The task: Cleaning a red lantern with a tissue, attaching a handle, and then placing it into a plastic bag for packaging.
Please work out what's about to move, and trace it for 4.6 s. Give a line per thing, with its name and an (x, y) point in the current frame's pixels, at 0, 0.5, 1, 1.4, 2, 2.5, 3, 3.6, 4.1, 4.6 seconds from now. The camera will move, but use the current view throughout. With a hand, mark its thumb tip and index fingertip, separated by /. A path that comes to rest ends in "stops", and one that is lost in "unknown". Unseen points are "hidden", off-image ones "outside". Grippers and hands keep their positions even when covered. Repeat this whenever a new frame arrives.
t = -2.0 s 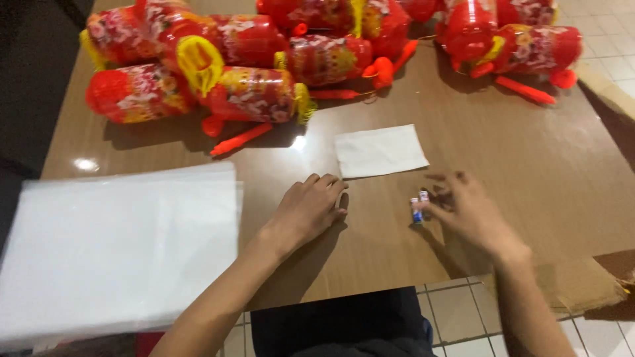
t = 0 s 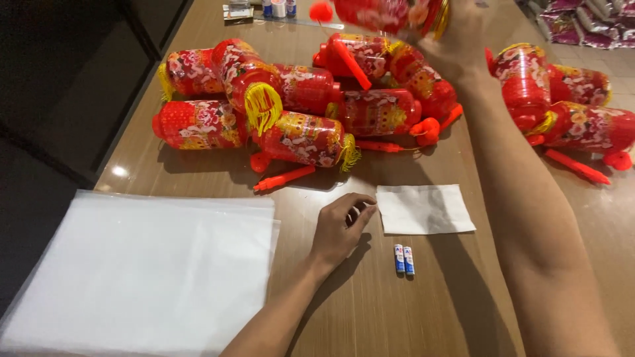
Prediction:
red floral lantern with yellow tassel: (387, 12) (516, 13) (441, 162) (420, 184) (424, 196) (405, 203) (372, 173) (370, 194) (380, 199) (393, 189)
red lantern handle stick: (350, 62) (315, 130) (366, 217) (353, 213) (364, 247) (386, 290) stops
white tissue: (424, 209) (424, 209) (424, 209) (424, 209) (424, 209) (424, 209) (438, 212) (415, 175) (386, 180) (360, 199)
left hand: (375, 209)/(375, 204) (329, 195)/(297, 169) (362, 213)/(349, 172) (313, 185)/(345, 180) (359, 234)/(336, 221) (380, 235)/(363, 172) (374, 216)/(334, 156) (381, 233)/(348, 168) (380, 234)/(359, 175) (360, 221)/(350, 181)
right hand: (394, 36)/outside (529, 53)/outside (453, 211)/(505, 144) (439, 224)/(473, 162) (446, 228)/(465, 170) (443, 238)/(455, 167) (458, 210)/(462, 193) (406, 226)/(411, 189) (371, 234)/(367, 178) (358, 220)/(359, 168)

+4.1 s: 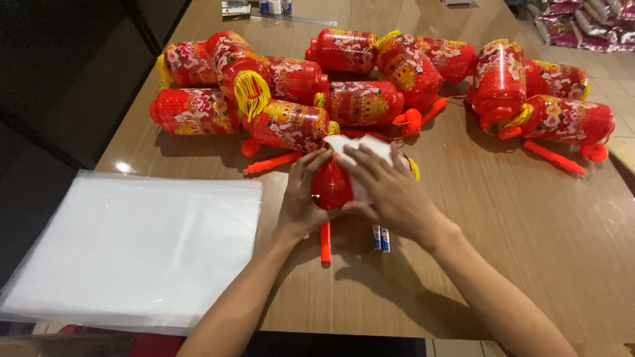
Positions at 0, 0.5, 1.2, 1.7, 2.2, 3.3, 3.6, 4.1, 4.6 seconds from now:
red floral lantern with yellow tassel: (352, 177) (367, 169) (353, 170) (346, 159) (362, 158) (353, 167) (348, 170) (360, 171) (360, 177)
white tissue: (359, 161) (338, 178) (356, 168) (370, 152) (337, 164) (364, 149) (354, 160) (403, 164) (359, 165)
left hand: (353, 210)/(332, 153) (337, 200)/(325, 161) (347, 199)/(326, 170) (344, 190)/(303, 144) (334, 197)/(305, 145) (325, 175)/(310, 147) (325, 179)/(318, 149) (325, 177)/(319, 144) (327, 175)/(308, 163)
right hand: (340, 206)/(338, 156) (330, 194)/(332, 147) (346, 165)/(348, 145) (367, 166)/(378, 125) (333, 190)/(334, 150) (375, 147)/(368, 131) (348, 161)/(336, 133) (394, 142)/(380, 151) (336, 217)/(342, 158)

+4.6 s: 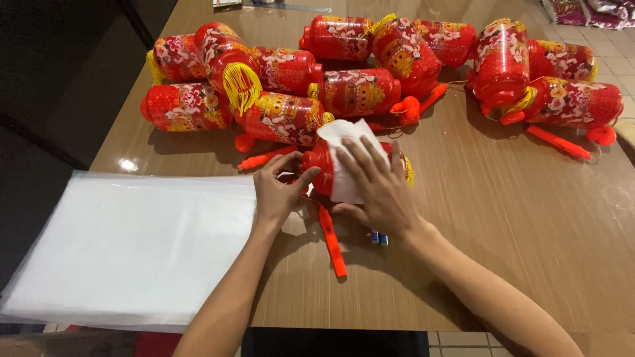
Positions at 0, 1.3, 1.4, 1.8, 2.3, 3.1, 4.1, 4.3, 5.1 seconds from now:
red floral lantern with yellow tassel: (355, 169) (347, 163) (346, 165) (359, 162) (344, 166) (365, 159) (371, 174) (370, 160) (366, 164)
white tissue: (350, 157) (377, 143) (371, 145) (321, 162) (343, 162) (331, 164) (413, 165) (415, 152) (396, 151)
left hand: (321, 168)/(302, 156) (314, 162)/(302, 168) (308, 160)/(298, 174) (306, 164)/(298, 178) (308, 162)/(301, 183) (327, 186)/(319, 169) (319, 182)/(325, 169) (318, 186)/(321, 163) (329, 179)/(320, 159)
right hand: (330, 211)/(335, 149) (358, 183)/(369, 138) (342, 192)/(352, 144) (317, 232)/(306, 179) (339, 191)/(344, 136) (330, 182)/(329, 141) (403, 130)/(400, 146) (421, 135)/(407, 152) (402, 171)/(397, 129)

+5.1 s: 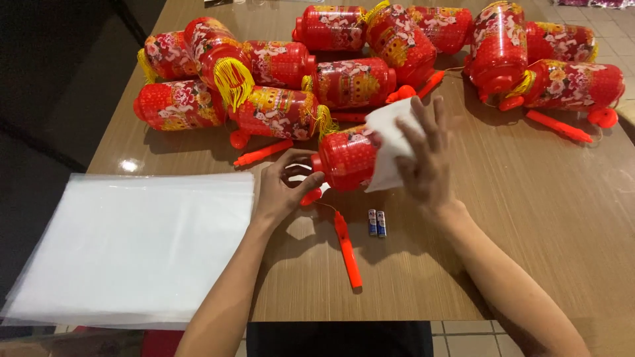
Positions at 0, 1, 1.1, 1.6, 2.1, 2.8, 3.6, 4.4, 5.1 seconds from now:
red floral lantern with yellow tassel: (361, 156) (340, 152) (342, 151) (345, 155) (352, 152) (357, 147) (379, 152) (378, 172) (360, 158)
white tissue: (391, 142) (382, 142) (390, 140) (372, 138) (330, 159) (408, 135) (313, 153) (347, 166) (403, 140)
left hand: (325, 173)/(315, 153) (289, 152)/(291, 168) (287, 151)/(292, 167) (310, 158)/(307, 163) (301, 162)/(303, 175) (320, 170)/(305, 158) (318, 183)/(325, 187) (333, 180)/(338, 187) (313, 173)/(310, 158)
right hand: (397, 162)/(391, 119) (388, 154)/(388, 110) (399, 146)/(390, 109) (372, 158)/(375, 120) (334, 190)/(329, 142) (417, 127)/(401, 115) (321, 179)/(315, 136) (335, 155)/(342, 153) (414, 125)/(401, 142)

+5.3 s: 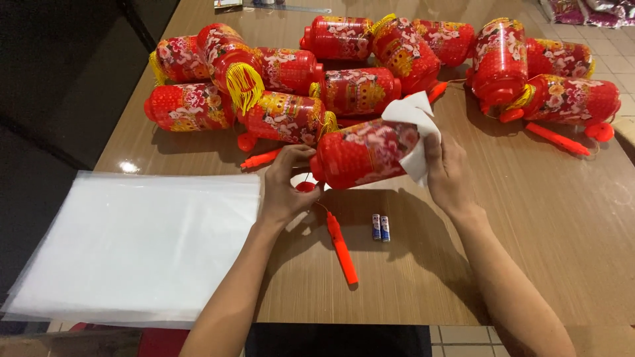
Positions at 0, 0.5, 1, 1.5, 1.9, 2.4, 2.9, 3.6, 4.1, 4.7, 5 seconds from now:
red floral lantern with yellow tassel: (367, 154) (375, 141) (382, 166) (365, 161) (372, 153) (366, 142) (362, 138) stops
white tissue: (416, 131) (428, 129) (321, 175) (405, 150) (434, 125) (350, 181) (309, 192) (316, 184) (316, 189) (322, 185) (316, 180)
left hand: (322, 181)/(314, 154) (324, 180)/(318, 156) (319, 178)/(315, 178) (325, 174)/(315, 165) (327, 173)/(316, 154) (319, 164)/(318, 167) (289, 148)/(306, 164) (305, 155)/(316, 161) (304, 156)/(319, 165) (309, 164)/(318, 173) (328, 188)/(322, 170)
right hand: (432, 134)/(420, 138) (438, 136)/(417, 125) (329, 204)/(323, 169) (415, 140)/(402, 138) (442, 119)/(429, 142) (361, 174)/(355, 160) (315, 208)/(302, 189) (329, 190)/(319, 183) (328, 194)/(318, 184) (342, 175)/(320, 177) (327, 192)/(324, 176)

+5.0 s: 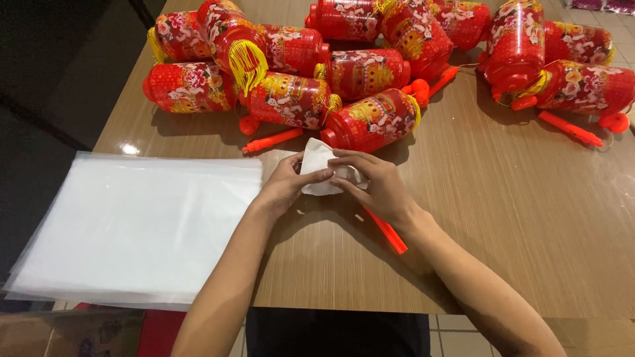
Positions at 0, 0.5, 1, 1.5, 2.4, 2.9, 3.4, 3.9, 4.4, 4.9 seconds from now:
white tissue: (322, 167) (336, 169) (332, 175) (337, 177) (338, 169) (344, 173) (385, 152) (353, 205) (357, 201) (355, 198)
left hand: (335, 175)/(327, 157) (327, 162)/(328, 156) (329, 167)/(325, 157) (337, 166)/(332, 162) (339, 179)/(335, 159) (341, 184)/(335, 156) (333, 171)/(333, 150) (316, 156)/(318, 145) (313, 156)/(315, 143) (334, 160)/(314, 140)
right hand: (333, 179)/(331, 163) (349, 165)/(347, 151) (332, 175)/(338, 158) (330, 179)/(334, 156) (338, 169)/(341, 156) (349, 156)/(347, 150) (401, 141)/(396, 141) (341, 205)/(350, 181) (347, 195)/(351, 182) (345, 191)/(354, 180)

